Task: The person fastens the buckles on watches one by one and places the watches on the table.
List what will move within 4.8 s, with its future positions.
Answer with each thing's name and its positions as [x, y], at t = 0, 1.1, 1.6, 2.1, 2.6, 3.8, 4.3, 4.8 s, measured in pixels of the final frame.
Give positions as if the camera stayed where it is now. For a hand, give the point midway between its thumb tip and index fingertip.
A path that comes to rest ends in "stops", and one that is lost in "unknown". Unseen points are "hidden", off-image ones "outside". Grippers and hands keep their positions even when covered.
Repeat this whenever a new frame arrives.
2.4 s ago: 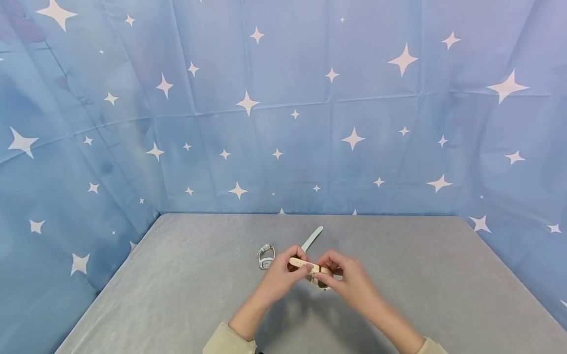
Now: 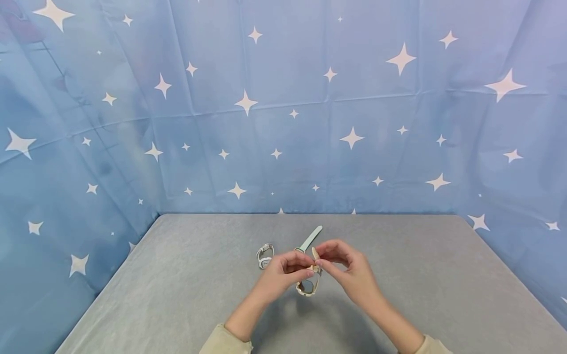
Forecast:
right hand: [324, 257] [325, 260] [325, 261] [326, 261] [327, 262] [325, 268] [325, 270] [325, 273]

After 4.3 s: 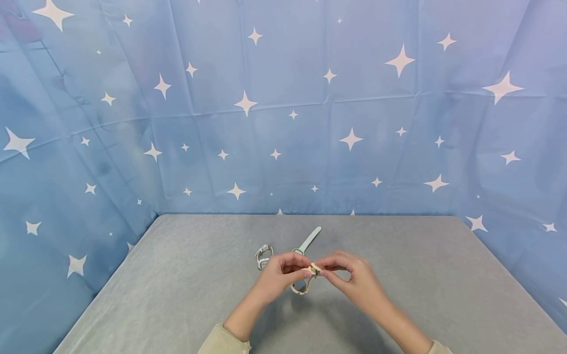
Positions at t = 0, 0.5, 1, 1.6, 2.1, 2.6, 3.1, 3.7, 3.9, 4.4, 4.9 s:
beige watch: [306, 278] [305, 279] [304, 280] [303, 281] [306, 281] [309, 281] [309, 285] [317, 278] stops

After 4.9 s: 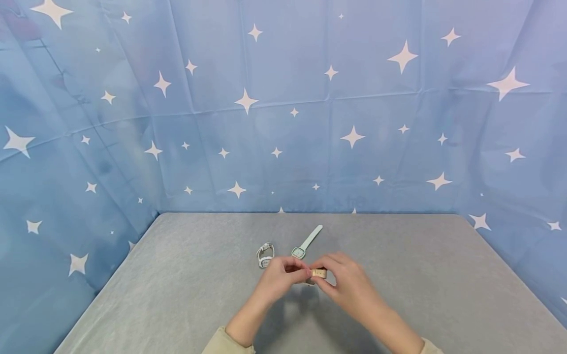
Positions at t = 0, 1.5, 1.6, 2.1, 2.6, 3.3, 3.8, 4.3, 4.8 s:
right hand: [318, 277] [321, 274] [322, 274] stops

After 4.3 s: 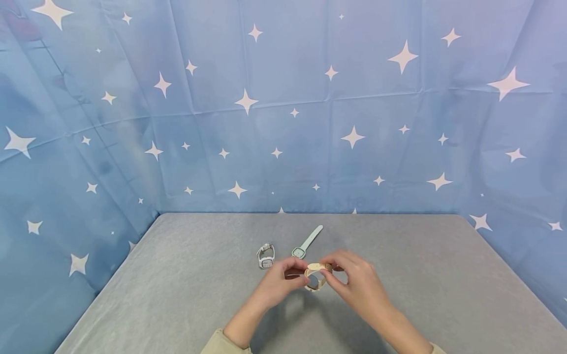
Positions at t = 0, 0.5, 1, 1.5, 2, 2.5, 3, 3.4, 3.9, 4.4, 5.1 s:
beige watch: [315, 276] [313, 276] [313, 276] [313, 277] [313, 277] [313, 278] [312, 281] [311, 283] stops

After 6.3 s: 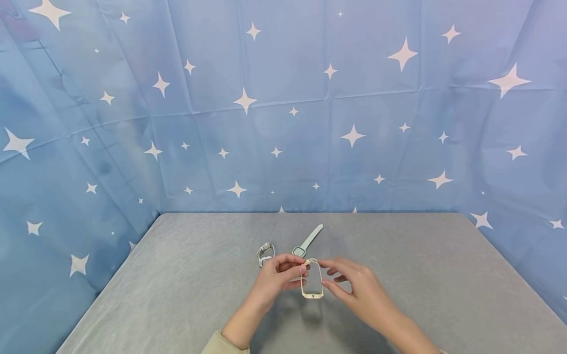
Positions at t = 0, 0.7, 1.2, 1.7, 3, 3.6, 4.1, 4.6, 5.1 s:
beige watch: [312, 279] [311, 277] [312, 276] [313, 275] [319, 272] stops
right hand: [326, 275] [324, 277] [324, 276] [326, 275] [332, 267] stops

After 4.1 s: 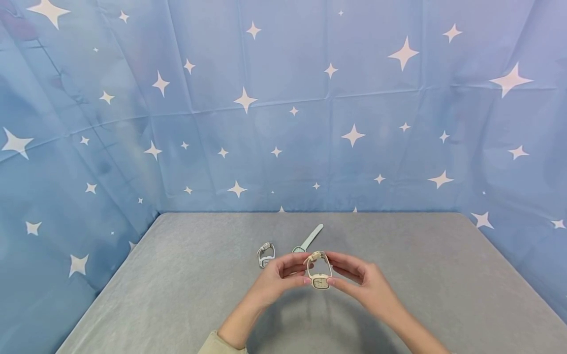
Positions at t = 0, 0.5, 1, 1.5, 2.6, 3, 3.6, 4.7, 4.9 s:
beige watch: [320, 270] [321, 272] [320, 269] [319, 269] [327, 263] [326, 260] [327, 255] [333, 244] [333, 244]
left hand: [319, 268] [321, 270] [320, 267] [318, 266] [326, 260] [327, 256] [328, 253] [332, 244] [332, 244]
right hand: [334, 267] [334, 267] [335, 265] [334, 266] [341, 260] [342, 258] [344, 254] [349, 246] [348, 246]

